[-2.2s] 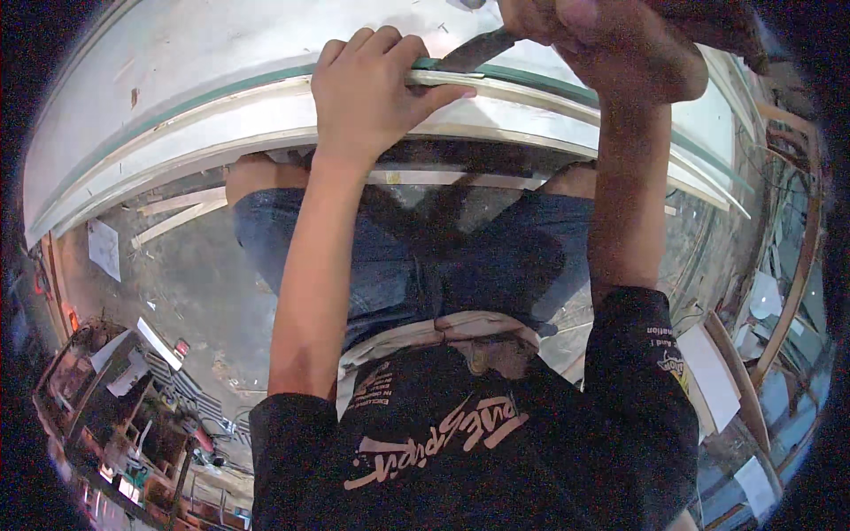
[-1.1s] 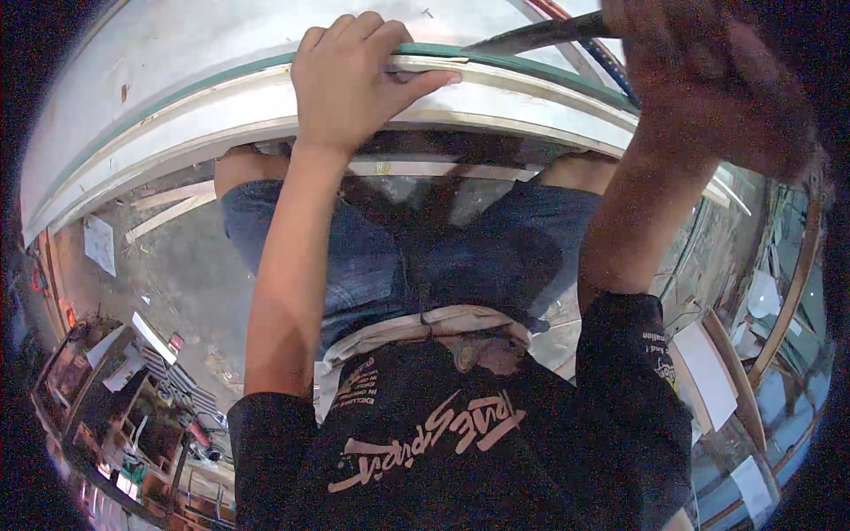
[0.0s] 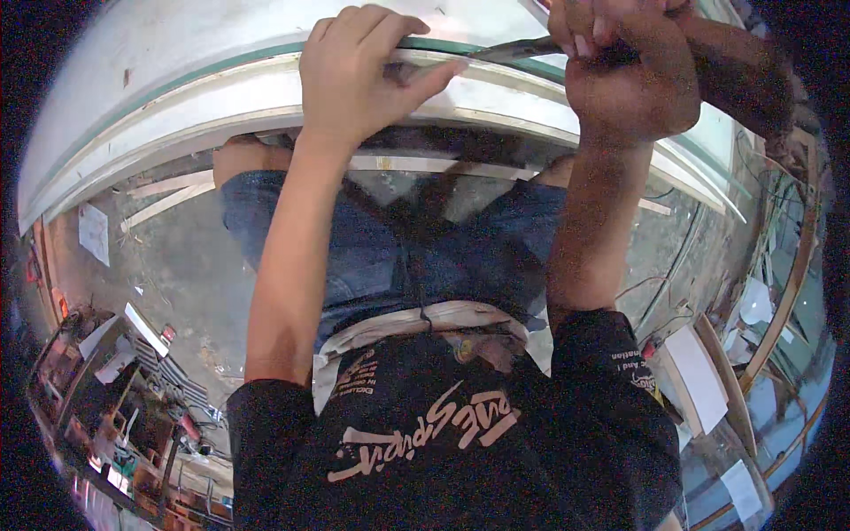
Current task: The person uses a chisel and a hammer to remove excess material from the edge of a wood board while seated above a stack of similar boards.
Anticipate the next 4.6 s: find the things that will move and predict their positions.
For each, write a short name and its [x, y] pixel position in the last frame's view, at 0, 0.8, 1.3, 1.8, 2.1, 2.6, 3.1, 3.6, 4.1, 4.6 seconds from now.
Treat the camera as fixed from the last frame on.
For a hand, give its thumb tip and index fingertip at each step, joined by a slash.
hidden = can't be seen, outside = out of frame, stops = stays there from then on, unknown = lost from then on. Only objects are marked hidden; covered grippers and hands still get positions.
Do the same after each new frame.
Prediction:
wooden-handled chisel: [637, 53] [688, 61] outside outside outside outside outside outside [572, 18] outside
left hand: [455, 68]/[418, 35] [414, 99]/[372, 44] [229, 77]/[199, 58] [230, 73]/[206, 58] [231, 70]/[208, 54] [220, 75]/[198, 67] [224, 73]/[200, 62] [241, 70]/[220, 52] [356, 66]/[342, 40] [220, 66]/[205, 54]
right hand: [624, 7]/[649, 37] [747, 31]/[724, 39] outside unknown

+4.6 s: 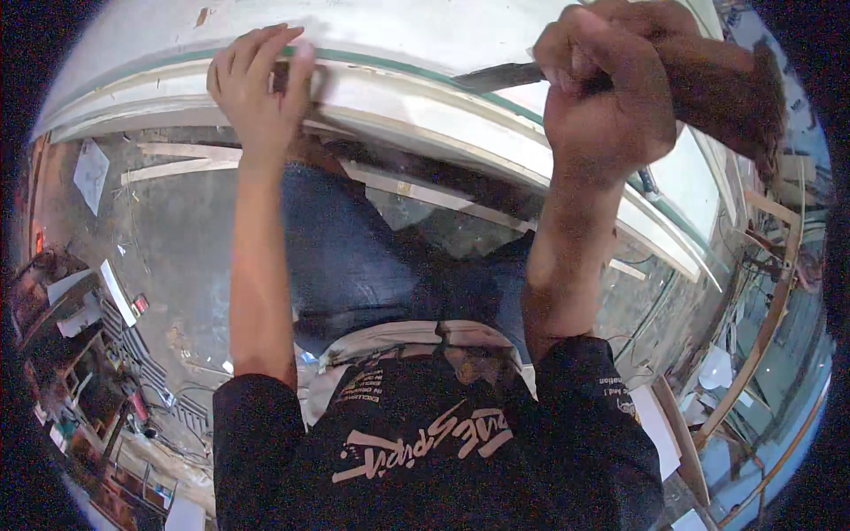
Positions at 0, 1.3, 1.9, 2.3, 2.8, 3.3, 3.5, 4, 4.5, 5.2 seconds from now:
wooden-handled chisel: [624, 73] [622, 150] [637, 166] [631, 170] [593, 125] [571, 49] [605, 47] [616, 59] [551, 14] outside
left hand: [315, 48]/[305, 29] [288, 64]/[282, 55] [270, 68]/[268, 60] [271, 73]/[272, 62] [285, 77]/[286, 63] [322, 54]/[319, 42] [318, 57]/[308, 49] [313, 51]/[307, 43] stops
right hand: [608, 28]/[617, 37] [705, 171]/[697, 177] [710, 175]/[696, 185] [710, 181]/[700, 198] [679, 116]/[692, 145] [502, 30]/outside outside [627, 14]/[651, 17] outside outside

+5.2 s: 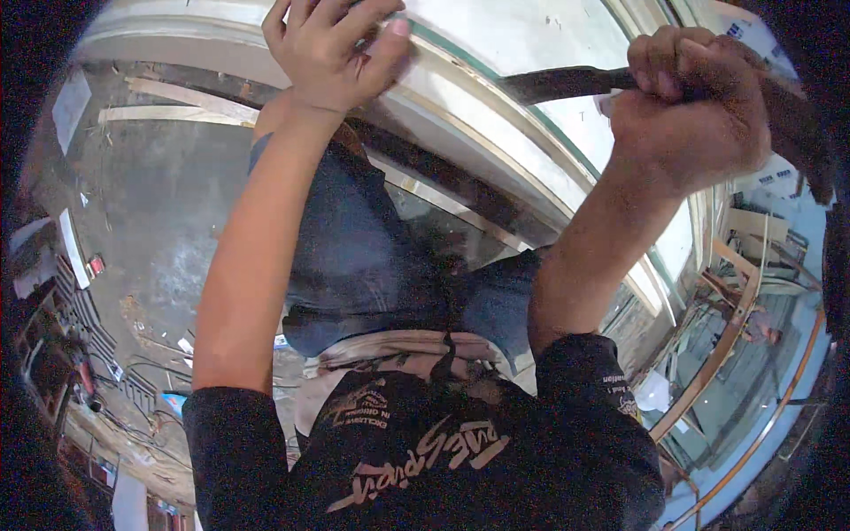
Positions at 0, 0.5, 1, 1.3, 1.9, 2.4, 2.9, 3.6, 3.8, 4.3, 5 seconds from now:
wooden-handled chisel: [671, 82] [666, 75] [557, 52] [529, 19] outside outside outside outside outside [516, 1] [511, 4]
claw hammer with red and blue handle: [635, 147] [635, 147] [635, 147] [622, 142] [620, 144] [617, 149] [610, 154] [617, 136] [710, 167] hidden hidden
left hand: [401, 22]/[393, 1] [411, 20]/outside [505, 78]/[495, 59] [516, 72]/[500, 55] [507, 59]/[466, 48] [505, 69]/[455, 41] [518, 80]/[470, 46] [503, 65]/[463, 51] [507, 64]/[471, 49] [510, 62]/[481, 48] [508, 58]/[483, 50]
right hand: [711, 69]/[708, 81] [700, 54]/[701, 74] [621, 118]/[632, 73] [616, 155]/[631, 148] [618, 154]/[624, 159] [610, 148]/[620, 150] [604, 152]/[618, 151] [620, 152]/[617, 156] [708, 178]/[698, 163] unknown

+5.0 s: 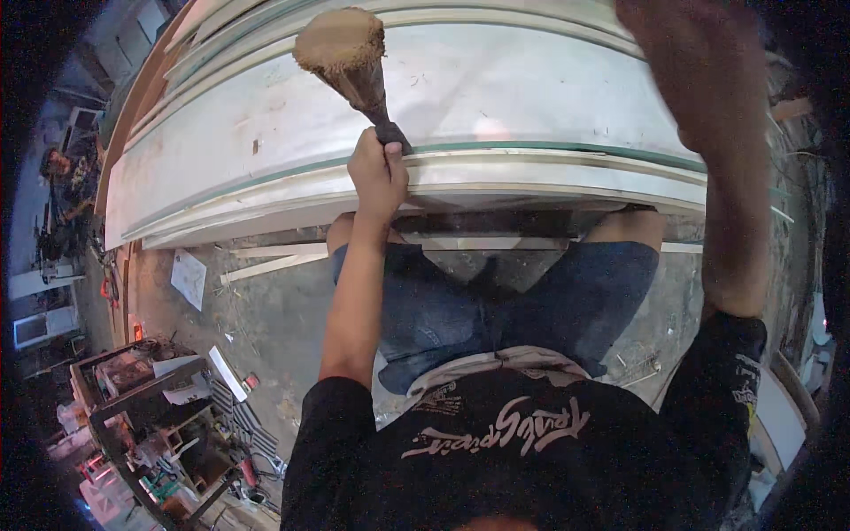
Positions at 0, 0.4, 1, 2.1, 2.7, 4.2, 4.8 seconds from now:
wooden-handled chisel: [372, 106] [371, 103] [324, 124] [338, 168] [349, 165] [372, 127] [398, 88]
claw hammer with red and blue handle: hidden [654, 103] [567, 106] [552, 135] [555, 147] outside [593, 25]
left hand: [396, 135]/[390, 139] [396, 136]/[390, 139] [389, 144]/[386, 148] [385, 159]/[372, 160] [380, 175]/[370, 162] [389, 147]/[381, 144] [399, 133]/[392, 141]
right hand: outside outside [558, 83]/[546, 101] [537, 98]/[539, 123] [529, 108]/[529, 132] outside outside/[571, 7]

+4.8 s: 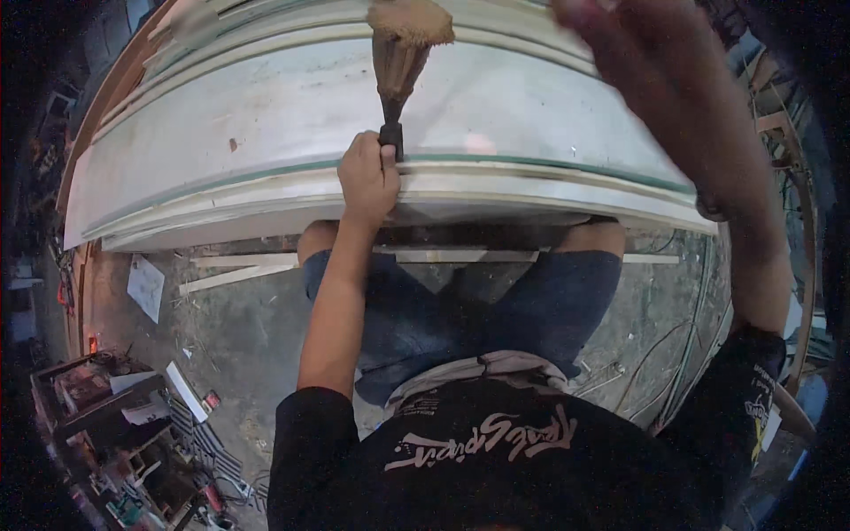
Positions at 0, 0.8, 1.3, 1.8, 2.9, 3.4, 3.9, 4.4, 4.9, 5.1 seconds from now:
wooden-handled chisel: [394, 96] [391, 107] [383, 109] [379, 93] [572, 115] [490, 115] [520, 127] [488, 143] [459, 112] [428, 146]
claw hammer with red and blue handle: [624, 66] [612, 116] [521, 105] [511, 96] stops
left hand: [392, 139]/[381, 147] [392, 144]/[381, 149] [390, 144]/[380, 153] [389, 153]/[380, 144] [407, 180]/[371, 170] [405, 186]/[372, 165] [405, 184]/[370, 170] [404, 184]/[370, 171] [391, 209]/[363, 182] [402, 199]/[370, 173]
right hand: [567, 19]/[603, 47] outside/[551, 52] [493, 101]/[516, 106] [362, 110]/[362, 93] [656, 62]/[603, 73] [534, 80]/[539, 91] [558, 81]/[570, 94] [521, 100]/[531, 124] [404, 123]/[422, 114] [375, 154]/[396, 132]

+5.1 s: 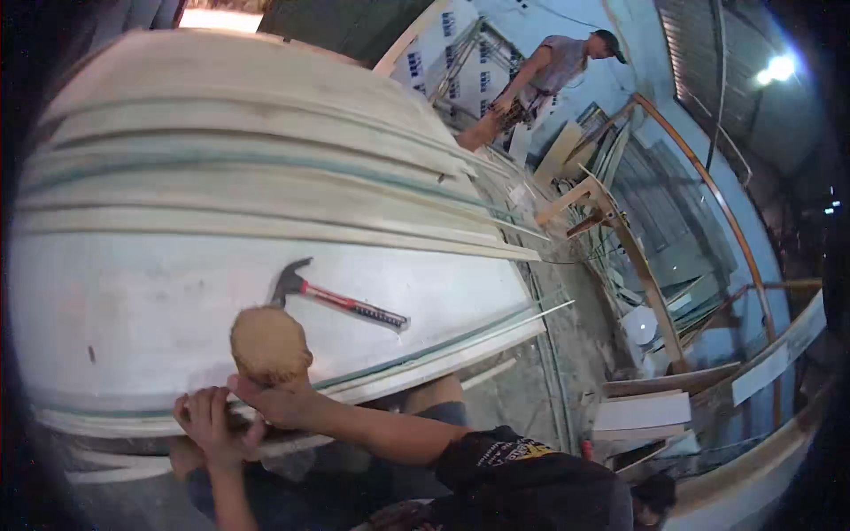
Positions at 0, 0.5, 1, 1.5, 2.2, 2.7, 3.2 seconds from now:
wooden-handled chisel: [270, 372] [233, 389] [244, 342] [254, 335] [250, 340] [254, 329] [284, 329]
claw hammer with red and blue handle: [336, 300] [336, 300] [340, 301] [411, 308] [450, 313] [347, 304] [287, 330]
left hand: [255, 415]/[220, 392] [249, 399]/[248, 388] [256, 377]/[251, 371] [266, 376]/[255, 370] [264, 376]/[255, 374] [265, 376]/[251, 365] [280, 379]/[264, 364]
right hand: [227, 388]/[237, 357] [294, 396]/[281, 330] [340, 323]/[341, 316] [450, 334]/[433, 300] [434, 335]/[431, 327] [339, 318]/[364, 326] [296, 353]/[300, 254]

